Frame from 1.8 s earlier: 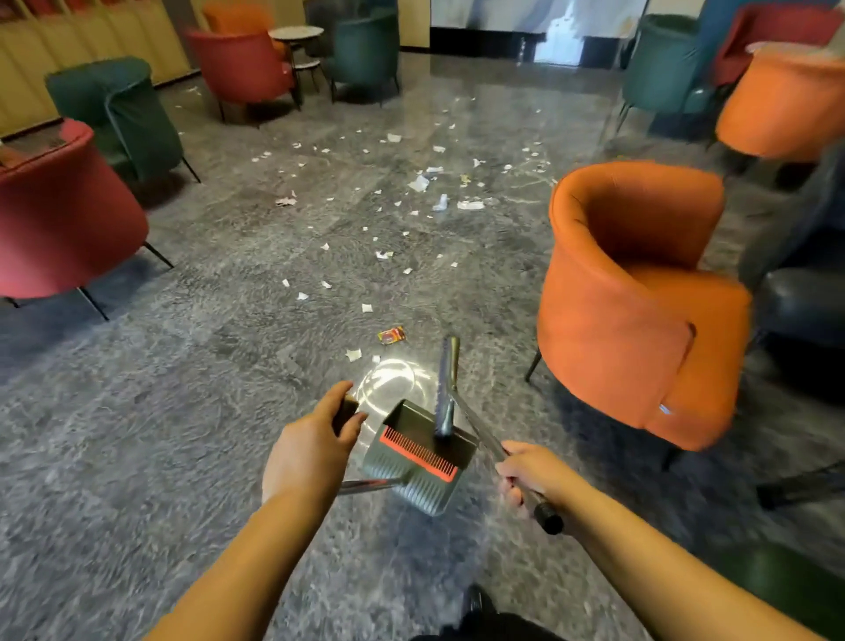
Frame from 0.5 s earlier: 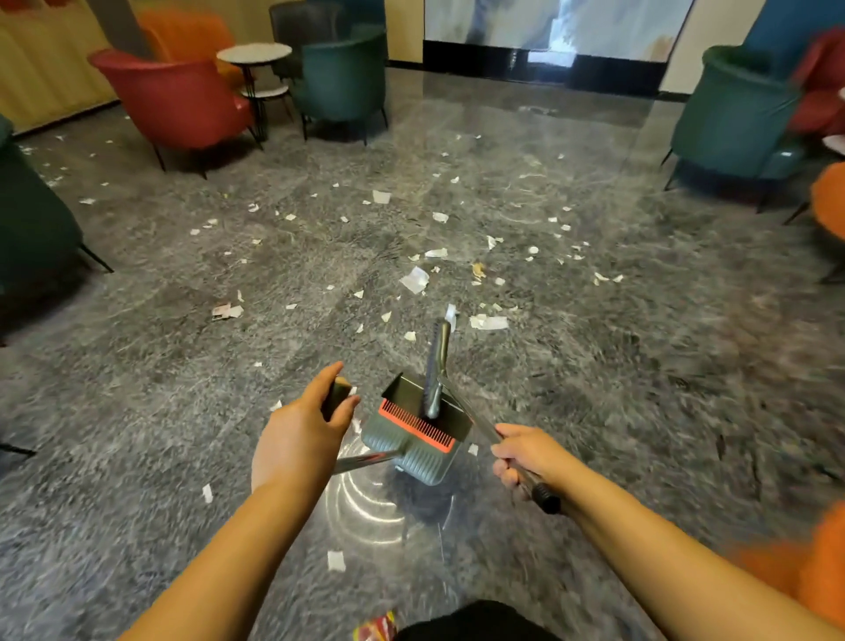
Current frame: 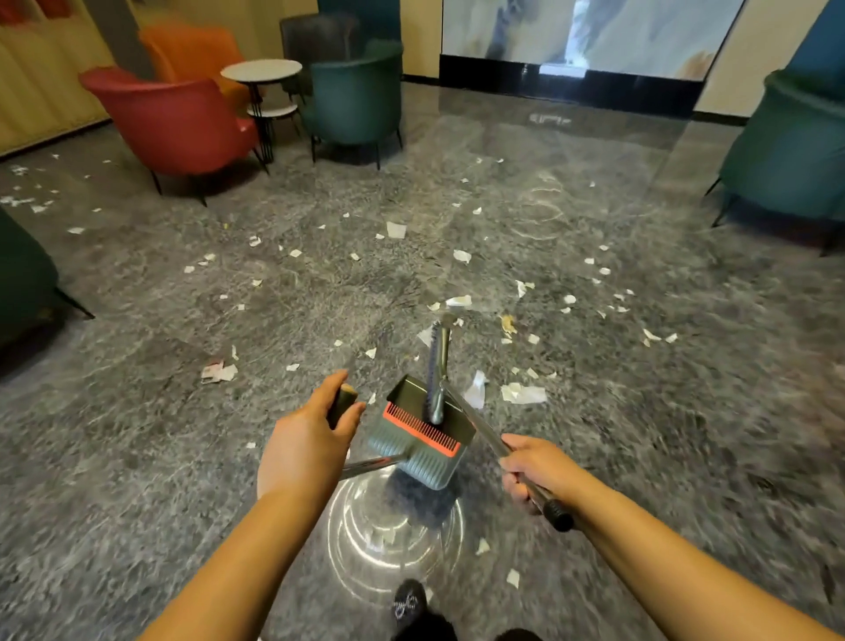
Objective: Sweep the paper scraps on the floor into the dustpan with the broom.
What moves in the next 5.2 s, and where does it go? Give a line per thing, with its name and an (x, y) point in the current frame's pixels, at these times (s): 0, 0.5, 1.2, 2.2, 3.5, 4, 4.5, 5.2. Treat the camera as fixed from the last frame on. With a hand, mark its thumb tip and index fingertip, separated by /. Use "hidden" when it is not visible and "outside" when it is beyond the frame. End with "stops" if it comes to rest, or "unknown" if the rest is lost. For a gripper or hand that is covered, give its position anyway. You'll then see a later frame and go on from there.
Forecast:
broom with metal handle: (459, 403) (421, 241) (382, 147) (310, 96) (135, 82) (71, 84) (35, 78) (18, 64)
green dustpan with orange comb: (421, 434) (396, 239) (364, 137) (301, 84) (120, 64) (50, 68) (13, 65) outside
left hand: (359, 393)/(343, 356) (353, 216)/(340, 199) (327, 120)/(316, 110) (270, 74)/(258, 69) (93, 57)/(78, 55) (19, 60)/(5, 58) outside outside
right hand: (502, 458)/(491, 434) (447, 268)/(444, 263) (401, 158)/(401, 159) (330, 101)/(323, 103) (155, 82)/(154, 87) (89, 83)/(91, 88) (49, 77)/(55, 82) (27, 64)/(34, 70)

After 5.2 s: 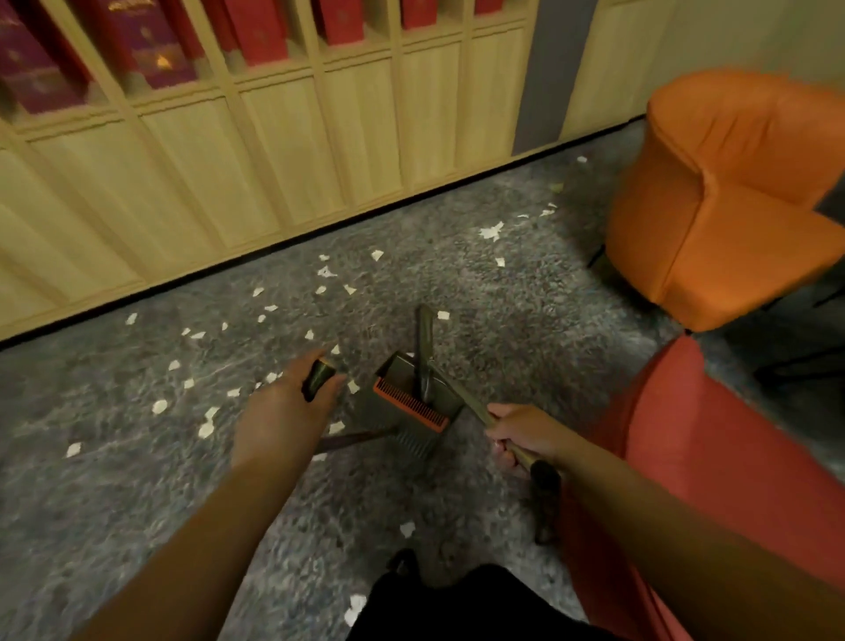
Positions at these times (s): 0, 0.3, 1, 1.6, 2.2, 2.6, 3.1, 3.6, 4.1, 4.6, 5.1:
broom with metal handle: (452, 385) (474, 291) (521, 140) (555, 78) (617, 36) (638, 26) (676, 31) (725, 51) (739, 71) (726, 54) (743, 35)
green dustpan with orange comb: (411, 407) (433, 284) (493, 130) (533, 58) (600, 19) (620, 12) (652, 12) (702, 26) (726, 34) (728, 30) (729, 10)
left hand: (339, 368)/(324, 337) (379, 246)/(371, 226) (461, 101)/(456, 90) (518, 33)/(515, 30) outside outside (649, 2)/outside (704, 18)/(713, 17) (745, 28)/(754, 30) (748, 26)/(755, 29) outside/(742, 1)
right hand: (488, 430)/(486, 409) (497, 341)/(488, 329) (537, 166)/(531, 154) (562, 93)/(561, 93) (621, 52)/(617, 47) (641, 34)/(638, 39) (669, 40)/(670, 38) (717, 56)/(715, 58) (730, 70)/(725, 77) (717, 54)/(718, 56) (737, 35)/(733, 43)

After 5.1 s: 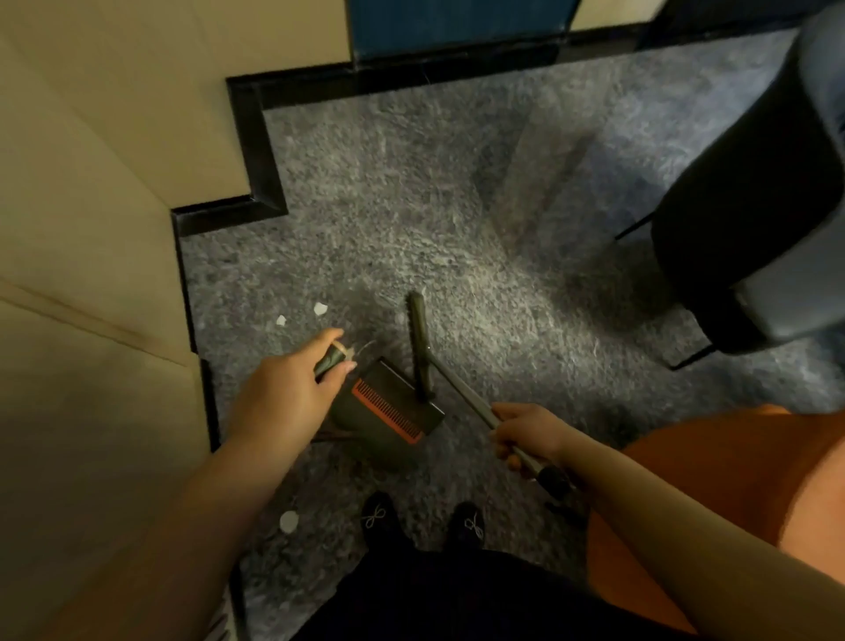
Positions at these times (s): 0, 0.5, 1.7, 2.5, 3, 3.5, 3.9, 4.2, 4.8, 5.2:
broom with metal handle: (449, 375) (383, 278) (345, 340) (347, 313) (311, 223) (294, 225) (298, 255) (293, 255) (291, 311) (262, 311)
green dustpan with orange comb: (388, 412) (293, 362) (313, 376) (343, 400) (298, 303) (271, 260) (278, 265) (287, 308) (377, 402) (376, 400)
torn white paper scrap: (344, 356) (344, 356) (338, 409) hidden hidden hidden hidden hidden hidden hidden
left hand: (349, 359)/(338, 325) (248, 341)/(236, 320) (267, 387)/(224, 380) (278, 415)/(239, 419) (260, 303)/(221, 299) (224, 242)/(192, 241) (239, 265)/(207, 267) (252, 339)/(209, 338) (340, 457)/(301, 480) (346, 430)/(307, 452)
right hand: (501, 441)/(482, 429) (432, 302)/(419, 301) (400, 315)/(384, 322) (402, 275)/(390, 282) (358, 210)/(355, 212) (346, 203)/(337, 216) (341, 208)/(326, 225) (345, 212)/(332, 229) (333, 262)/(322, 277) (289, 261)/(288, 269)

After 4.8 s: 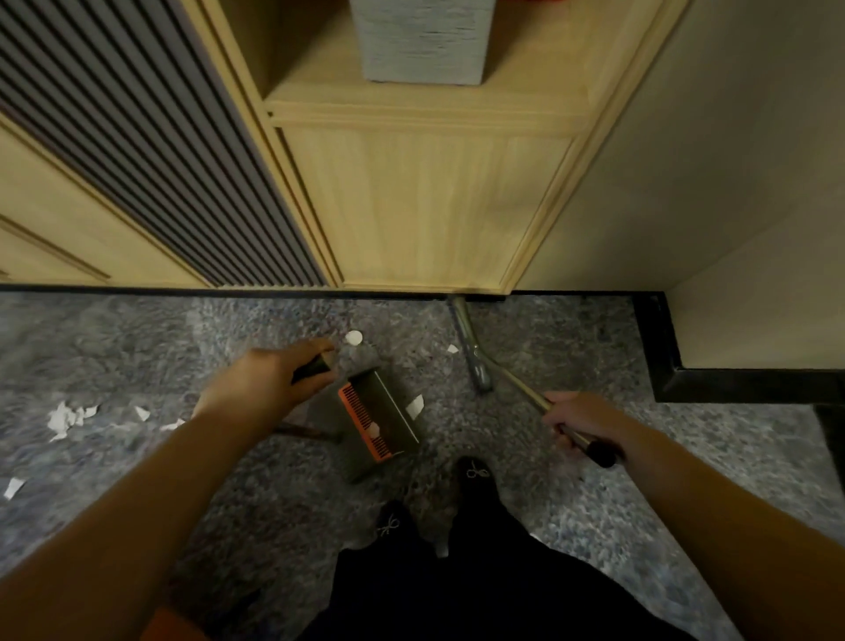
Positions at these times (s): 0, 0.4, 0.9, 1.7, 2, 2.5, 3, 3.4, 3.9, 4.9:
broom with metal handle: (499, 369) (507, 344) (481, 370) (417, 433) (383, 416) (354, 310) (325, 270) (295, 307) (283, 292) (313, 284)
green dustpan with orange comb: (367, 423) (374, 424) (393, 413) (354, 454) (296, 473) (253, 387) (253, 306) (244, 312) (225, 346) (230, 333)
left hand: (328, 374)/(327, 339) (356, 388)/(353, 351) (376, 387)/(371, 351) (307, 446)/(296, 406) (231, 464)/(207, 429) (190, 370)/(173, 342) (214, 293)/(198, 272) (220, 311)/(195, 283) (192, 315)/(174, 303) (191, 316)/(175, 306)
right hand: (545, 424)/(534, 409) (556, 379)/(549, 377) (533, 398)/(520, 379) (487, 435)/(468, 418) (460, 426)/(443, 402) (407, 310)/(396, 302) (379, 271)/(365, 277) (345, 289)/(334, 290) (340, 277)/(334, 272) (366, 290)/(372, 288)

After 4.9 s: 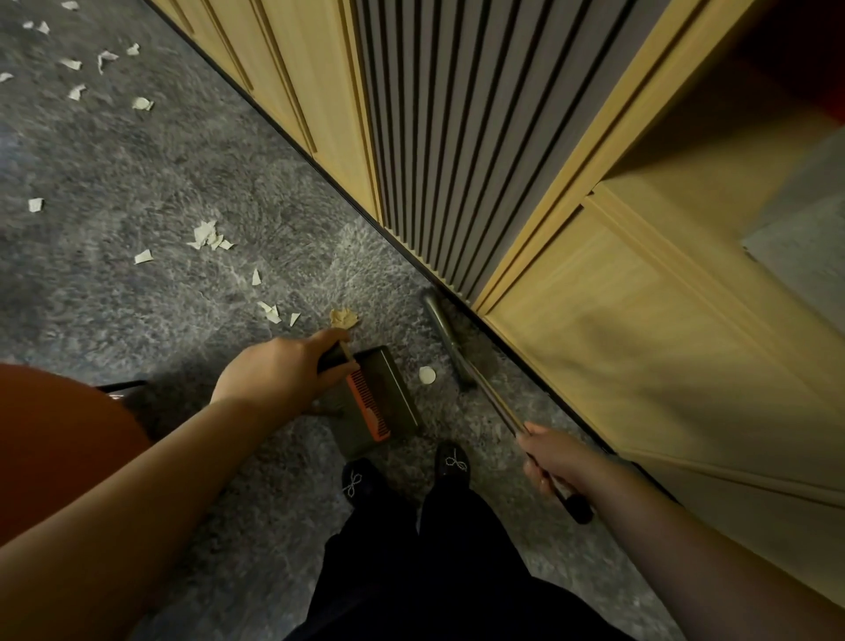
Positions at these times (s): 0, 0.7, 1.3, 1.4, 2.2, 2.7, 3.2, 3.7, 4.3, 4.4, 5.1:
broom with metal handle: (473, 370) (399, 383) (347, 325) (337, 315) (293, 253) (240, 261) (218, 223) (202, 200) (144, 239) (139, 236) (144, 203)
green dustpan with orange comb: (368, 402) (355, 412) (236, 402) (216, 395) (173, 287) (170, 282) (113, 305) (65, 274) (49, 224) (46, 224) (41, 257)
left hand: (350, 362)/(344, 327) (337, 368)/(332, 332) (183, 381)/(163, 331) (158, 369)/(134, 316) (143, 258)/(137, 256) (139, 251)/(130, 246) (7, 275)/(4, 273) (10, 238)/(8, 242) outside/(2, 203) outside/(1, 203) outside
right hand: (519, 435)/(522, 422) (477, 440)/(473, 422) (409, 371)/(415, 351) (401, 356)/(406, 337) (338, 268)/(342, 263) (303, 258)/(306, 256) (271, 223)/(277, 218) (243, 193)/(249, 193) (193, 206)/(201, 217) (193, 198)/(199, 210) (189, 187)/(193, 191)

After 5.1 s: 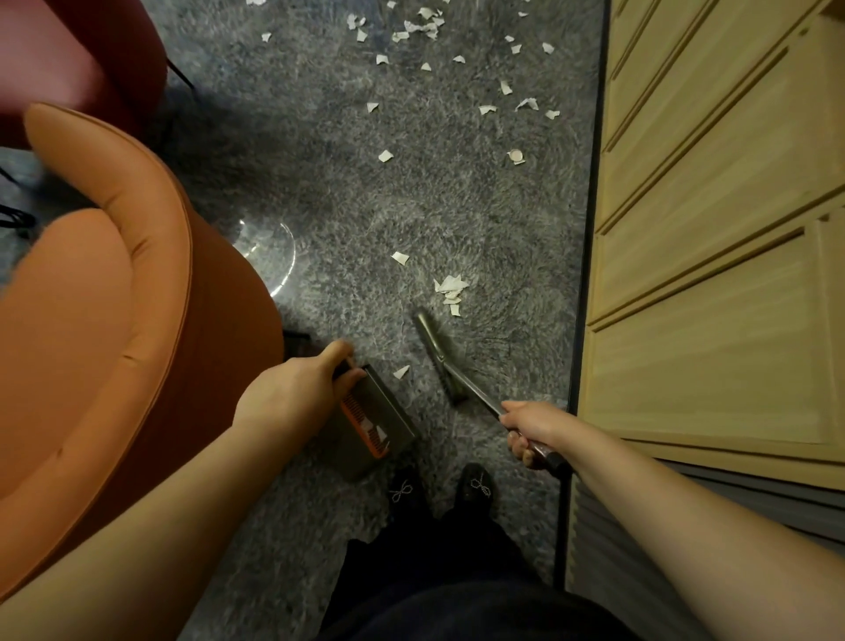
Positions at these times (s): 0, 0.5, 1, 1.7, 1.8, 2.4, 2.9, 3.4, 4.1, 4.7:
broom with metal handle: (459, 377) (393, 418) (404, 365) (365, 391) (365, 391) (436, 340) (512, 257) (501, 215) (459, 189) (432, 150)
green dustpan with orange comb: (363, 423) (342, 428) (315, 433) (311, 418) (315, 418) (341, 392) (416, 252) (438, 191) (414, 182) (336, 154)
clump of white paper scraps: (452, 289) (452, 289) (452, 289) (452, 289) (452, 289) (452, 289) (452, 289) (449, 290) (406, 283) (363, 276)
left hand: (356, 366)/(346, 345) (328, 364)/(320, 348) (319, 372)/(315, 352) (303, 355)/(298, 340) (309, 350)/(301, 338) (310, 327)/(304, 309) (409, 202)/(400, 191) (435, 134)/(423, 130) (404, 135)/(396, 128) (325, 99)/(319, 97)
right hand: (505, 421)/(500, 401) (458, 449)/(449, 429) (463, 417)/(461, 398) (433, 431)/(429, 416) (440, 432)/(433, 417) (487, 392)/(487, 373) (554, 291)/(552, 282) (533, 242)/(527, 239) (513, 204)/(502, 204) (470, 166)/(469, 168)

